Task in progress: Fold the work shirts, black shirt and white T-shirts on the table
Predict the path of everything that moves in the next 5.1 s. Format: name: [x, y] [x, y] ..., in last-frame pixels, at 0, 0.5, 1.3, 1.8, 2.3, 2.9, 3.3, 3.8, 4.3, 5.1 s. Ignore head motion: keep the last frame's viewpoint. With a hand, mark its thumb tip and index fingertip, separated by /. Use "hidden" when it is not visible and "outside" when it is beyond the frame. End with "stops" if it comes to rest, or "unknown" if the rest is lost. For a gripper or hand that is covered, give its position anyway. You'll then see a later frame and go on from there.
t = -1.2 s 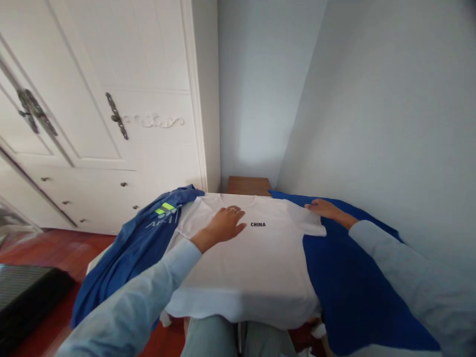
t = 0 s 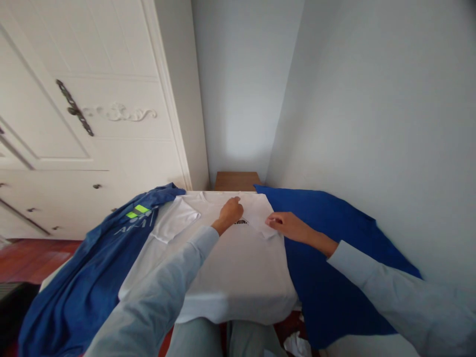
white T-shirt with CHINA print: [223, 256] [221, 254] [223, 254] [223, 255] [218, 260] [218, 261] [215, 270] [218, 258] [221, 259] [220, 271]
left hand: [239, 206]/[242, 201] [274, 235]/[265, 213] [214, 217]/[209, 204] [191, 213]/[184, 205] [178, 202]/[183, 206] [179, 265]/[184, 250] [163, 276]/[174, 261] [145, 341]/[145, 328] [166, 324]/[160, 314] outside/[157, 355]
right hand: [267, 220]/[268, 224] [259, 208]/[255, 199] [246, 208]/[246, 199] [233, 203]/[234, 195] [224, 206]/[229, 197] [252, 304]/[246, 266] outside/[266, 322] [278, 334]/[279, 308] [277, 348]/[278, 335] outside

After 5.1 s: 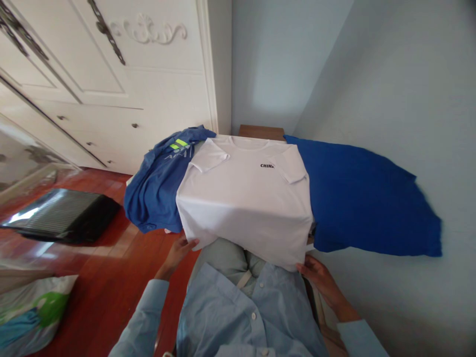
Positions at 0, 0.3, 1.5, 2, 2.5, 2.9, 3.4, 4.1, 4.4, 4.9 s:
white T-shirt with CHINA print: [245, 198] [244, 206] [245, 216] [250, 220] [248, 148] [245, 171] [246, 168] [246, 163] stops
left hand: [200, 239]/[201, 237] [185, 252]/[186, 247] unknown
right hand: [297, 263]/[295, 260] [303, 263]/[305, 261] [395, 280]/[378, 277] [418, 272]/[390, 271] [346, 98]/[349, 107] [295, 141]/[298, 142] [296, 141]/[296, 137] [300, 176]/[303, 178] [298, 181]/[300, 185] [304, 181]/[306, 186]

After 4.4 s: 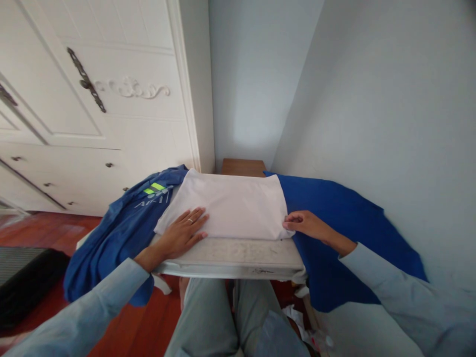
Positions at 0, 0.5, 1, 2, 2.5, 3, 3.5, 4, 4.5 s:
left hand: [204, 234]/[209, 217] [205, 235]/[209, 217] [205, 235]/[208, 216] [205, 232]/[209, 217] [201, 241]/[205, 223] [192, 262]/[200, 233] [210, 221]/[211, 204] [211, 214]/[207, 200] [210, 213]/[207, 201]
right hand: [283, 224]/[286, 226] [289, 225]/[291, 228] [286, 229]/[287, 231] [300, 228]/[302, 230] [283, 226]/[277, 219] [290, 268]/[276, 238] [228, 227]/[222, 208] [232, 191]/[231, 184] [246, 187]/[245, 180]

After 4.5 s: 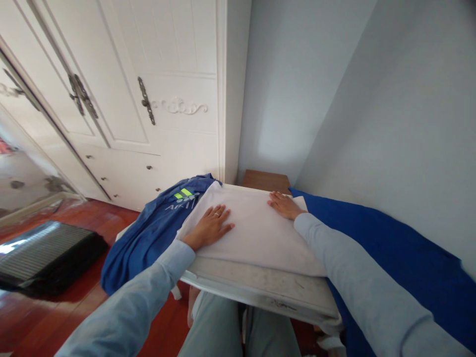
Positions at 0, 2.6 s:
right hand: [269, 202]/[269, 195] [283, 195]/[281, 203]

